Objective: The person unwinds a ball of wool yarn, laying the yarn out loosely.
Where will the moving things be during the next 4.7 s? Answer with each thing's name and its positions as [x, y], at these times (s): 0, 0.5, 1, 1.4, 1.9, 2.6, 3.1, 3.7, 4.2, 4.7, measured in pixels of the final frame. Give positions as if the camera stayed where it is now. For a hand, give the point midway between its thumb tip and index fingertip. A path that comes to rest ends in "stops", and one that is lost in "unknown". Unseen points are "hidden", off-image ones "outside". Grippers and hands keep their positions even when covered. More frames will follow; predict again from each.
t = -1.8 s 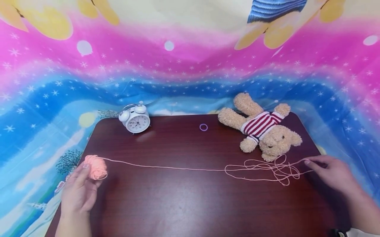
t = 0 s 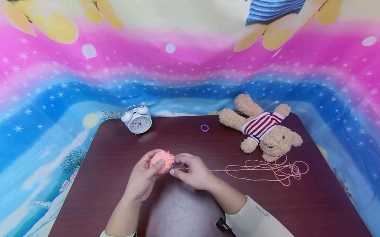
peach-pink ball of yarn: [161, 161] [158, 161] [145, 165] [133, 165] [126, 168] [102, 180] [86, 177] [105, 170] [122, 163] [153, 161]
left hand: [160, 156] [158, 156] [145, 159] [133, 160] [121, 164] [100, 167] [82, 169] unknown
right hand: [169, 168] [178, 170] [198, 158] [228, 156] [273, 156] [308, 158] [328, 156] [304, 159] [232, 161] [167, 169]

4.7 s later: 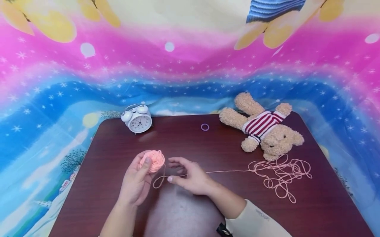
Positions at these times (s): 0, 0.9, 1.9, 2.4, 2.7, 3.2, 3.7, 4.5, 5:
peach-pink ball of yarn: [153, 161] [131, 160] [99, 164] [106, 164] [109, 163] [116, 163] [165, 166] [110, 166] [97, 169]
left hand: [147, 155] [125, 155] [94, 161] unknown
right hand: [167, 169] [210, 161] [287, 158] [331, 159] [345, 157] [273, 161] [172, 176] [252, 152] [340, 152]

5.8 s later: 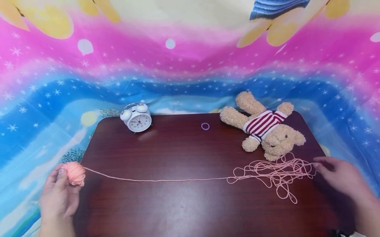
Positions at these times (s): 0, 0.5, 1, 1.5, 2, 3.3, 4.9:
peach-pink ball of yarn: [74, 173] [124, 162] [159, 164] [152, 171] [145, 173] [110, 171] [72, 178]
left hand: [61, 166] [115, 154] [156, 161] [150, 167] [146, 171] [110, 169] [71, 170]
right hand: [312, 160] [230, 158] [165, 170] [179, 172] [192, 160] [253, 163] [322, 157]

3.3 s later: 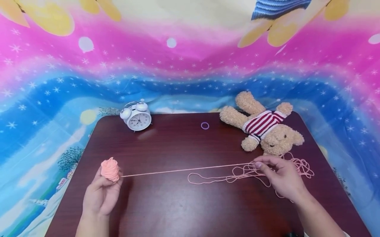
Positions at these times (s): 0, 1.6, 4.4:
peach-pink ball of yarn: [110, 170] [71, 176] hidden
left hand: [110, 168] [71, 168] unknown
right hand: [253, 163] [320, 157] [313, 161]

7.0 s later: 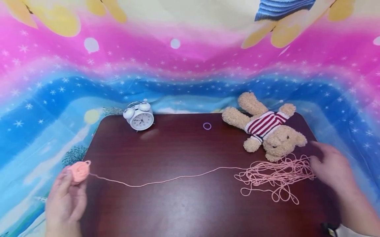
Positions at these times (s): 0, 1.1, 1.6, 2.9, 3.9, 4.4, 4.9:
peach-pink ball of yarn: [78, 172] [176, 157] [176, 162] [135, 163] [102, 165] [75, 172] [49, 181]
left hand: [72, 168] [170, 153] [171, 156] [129, 157] [99, 161] [71, 170] [45, 177]
right hand: [307, 148] [182, 165] [182, 165] [234, 166] [289, 166] [314, 164] [336, 159]

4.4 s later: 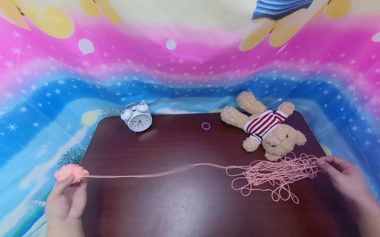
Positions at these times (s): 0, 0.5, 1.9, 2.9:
peach-pink ball of yarn: [71, 174] [45, 184] [176, 171] [128, 165]
left hand: [67, 172] [41, 180] [175, 170] [128, 159]
right hand: [314, 163] [336, 158] [187, 172] [249, 167]

